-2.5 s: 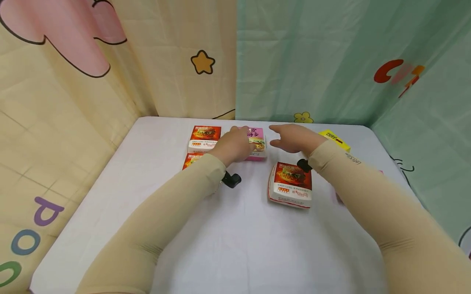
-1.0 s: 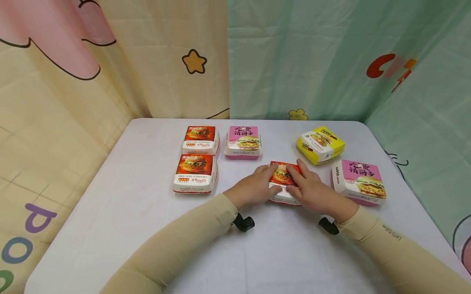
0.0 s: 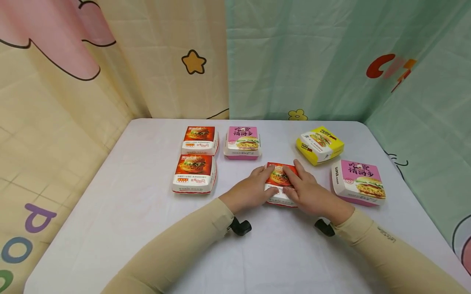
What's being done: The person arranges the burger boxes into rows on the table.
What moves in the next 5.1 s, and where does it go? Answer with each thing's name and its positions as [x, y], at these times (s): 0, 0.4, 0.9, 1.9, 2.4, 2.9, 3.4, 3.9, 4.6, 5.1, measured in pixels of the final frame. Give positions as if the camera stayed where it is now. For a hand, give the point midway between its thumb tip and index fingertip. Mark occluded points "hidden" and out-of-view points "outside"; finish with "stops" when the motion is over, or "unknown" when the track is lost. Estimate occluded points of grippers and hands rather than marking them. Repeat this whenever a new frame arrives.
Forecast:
red and white burger box: [281, 184] [277, 185] [272, 185] [264, 185] stops
left hand: [276, 178] [271, 179] [266, 180] [257, 179] stops
right hand: [282, 179] [277, 181] [272, 181] unknown

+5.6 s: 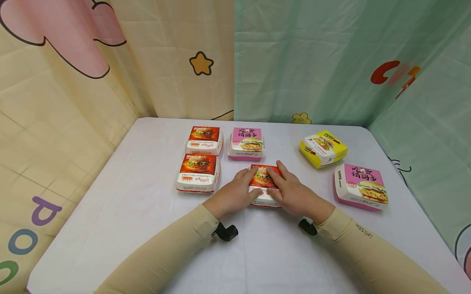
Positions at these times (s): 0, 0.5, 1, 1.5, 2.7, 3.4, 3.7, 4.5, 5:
red and white burger box: [265, 185] [265, 185] [265, 186] [265, 186] [265, 186] [265, 185] [263, 185] [258, 181] [253, 178]

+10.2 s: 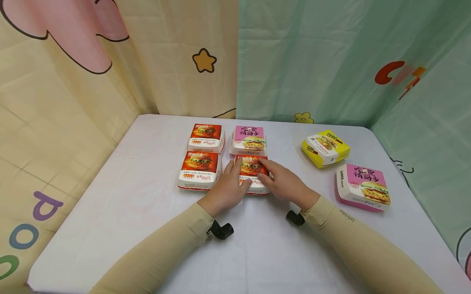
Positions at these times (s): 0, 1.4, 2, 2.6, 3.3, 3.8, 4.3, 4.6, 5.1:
yellow burger box: [325, 149] [325, 149] [325, 149] [324, 148] [324, 148] [321, 150] [319, 150] [318, 149] [314, 149]
left hand: [245, 169] [247, 161] [262, 149] [304, 129] [318, 141] [313, 145] [311, 147] [309, 147] [304, 146]
right hand: [257, 168] [265, 163] [294, 149] [332, 143] [331, 152] [326, 154] [324, 155] [323, 155] [319, 153]

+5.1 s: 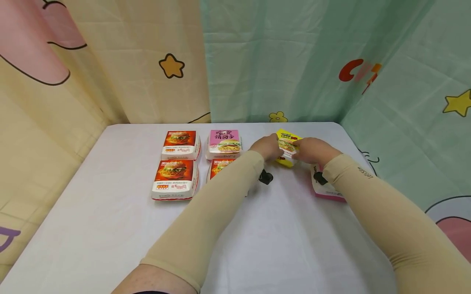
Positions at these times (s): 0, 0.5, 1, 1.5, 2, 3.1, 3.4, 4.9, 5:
yellow burger box: [288, 148] [281, 147] [275, 145] [271, 145] [268, 145] stops
left hand: [279, 145] [272, 144] [266, 143] [263, 142] stops
right hand: [293, 151] [287, 148] [282, 147] [277, 146] stops

